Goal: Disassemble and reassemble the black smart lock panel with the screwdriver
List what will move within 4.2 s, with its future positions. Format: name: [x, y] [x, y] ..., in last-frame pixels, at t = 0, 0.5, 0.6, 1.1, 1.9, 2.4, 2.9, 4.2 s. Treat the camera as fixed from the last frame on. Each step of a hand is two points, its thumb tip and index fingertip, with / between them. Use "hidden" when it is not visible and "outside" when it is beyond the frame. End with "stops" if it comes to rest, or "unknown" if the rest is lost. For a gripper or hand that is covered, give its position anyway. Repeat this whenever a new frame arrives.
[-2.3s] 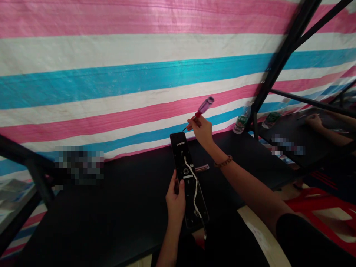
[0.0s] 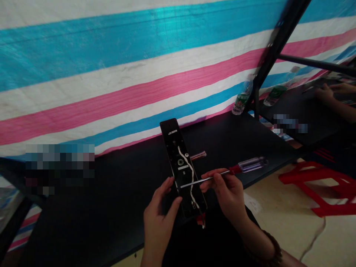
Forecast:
screwdriver with purple and red handle: [229, 171] [215, 180] [209, 180] [192, 177] [205, 157] [221, 163] [218, 150] [197, 150]
left hand: [177, 194]/[170, 181] [180, 183]/[176, 175] [180, 183]/[176, 175] [179, 184]/[176, 175] [179, 173]/[179, 170] [179, 174]/[179, 169] [180, 175]/[174, 167] [178, 179]/[174, 167]
right hand: [214, 173]/[209, 176] [193, 180]/[189, 181] [188, 180]/[185, 181] [181, 178]/[177, 180] [183, 168]/[185, 168] [201, 167]/[203, 170] [214, 148]/[212, 153] [198, 160]/[197, 156]

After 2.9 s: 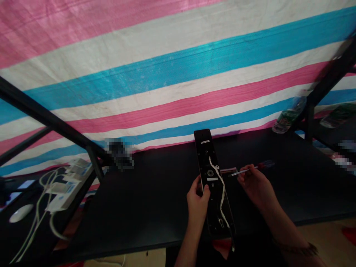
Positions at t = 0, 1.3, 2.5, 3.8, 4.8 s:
screwdriver with purple and red handle: [255, 168] [228, 163] [225, 165] stops
right hand: [250, 165]/[247, 169] [228, 174]/[227, 169] [227, 176]/[224, 171] [224, 173]/[222, 172] [224, 173]/[221, 171]

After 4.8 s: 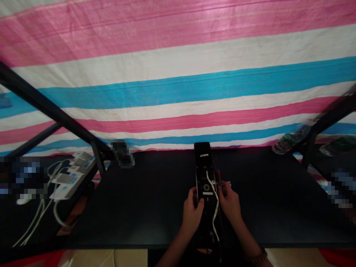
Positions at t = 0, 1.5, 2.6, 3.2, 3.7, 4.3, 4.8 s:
screwdriver with purple and red handle: [220, 178] [220, 178] [220, 178] [222, 179] [248, 183] [239, 189] [240, 191]
right hand: [219, 187]/[217, 183] [219, 187]/[217, 184] [219, 187]/[217, 184] [222, 184]/[220, 187] [234, 184]/[230, 186] [226, 191]/[221, 192] [226, 192]/[221, 193]

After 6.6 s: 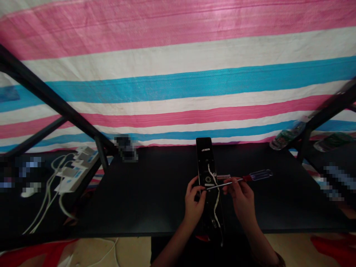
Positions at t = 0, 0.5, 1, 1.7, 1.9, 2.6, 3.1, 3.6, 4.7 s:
screwdriver with purple and red handle: [243, 179] [244, 180] [243, 181] [242, 184] [244, 184] [245, 183] [241, 189] [227, 193] [211, 197]
right hand: [232, 179]/[229, 181] [234, 180]/[230, 181] [232, 182]/[227, 184] [229, 185]/[225, 186] [232, 184]/[227, 185] [233, 183]/[228, 184] [227, 188]/[222, 190] [216, 193]/[211, 193] [208, 197]/[199, 194]

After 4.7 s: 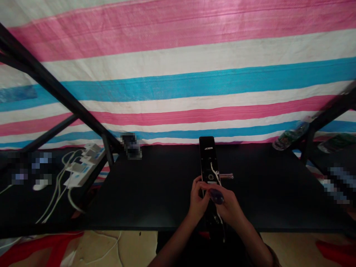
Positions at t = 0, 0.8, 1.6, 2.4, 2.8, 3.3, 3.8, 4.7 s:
screwdriver with purple and red handle: [214, 194] [230, 188] [245, 180] stops
right hand: [211, 193]/[202, 190] [218, 190]/[214, 189] [231, 182]/[228, 180] [232, 181]/[229, 179] [228, 183]/[225, 182] [231, 181]/[228, 181] stops

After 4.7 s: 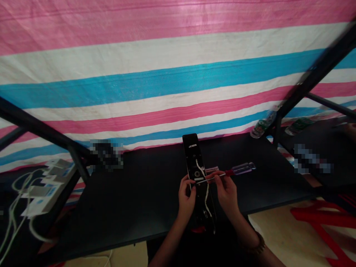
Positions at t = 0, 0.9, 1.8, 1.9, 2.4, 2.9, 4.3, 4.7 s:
screwdriver with purple and red handle: [227, 174] [226, 175] [227, 175] [227, 175] [227, 174] [227, 176] [208, 175] [211, 176]
right hand: [215, 176]/[212, 176] [214, 177]/[211, 178] [215, 176]/[212, 178] [215, 177]/[212, 178] [214, 177]/[211, 178] [214, 178]/[211, 179] [201, 181]/[197, 181] [203, 180]/[199, 178]

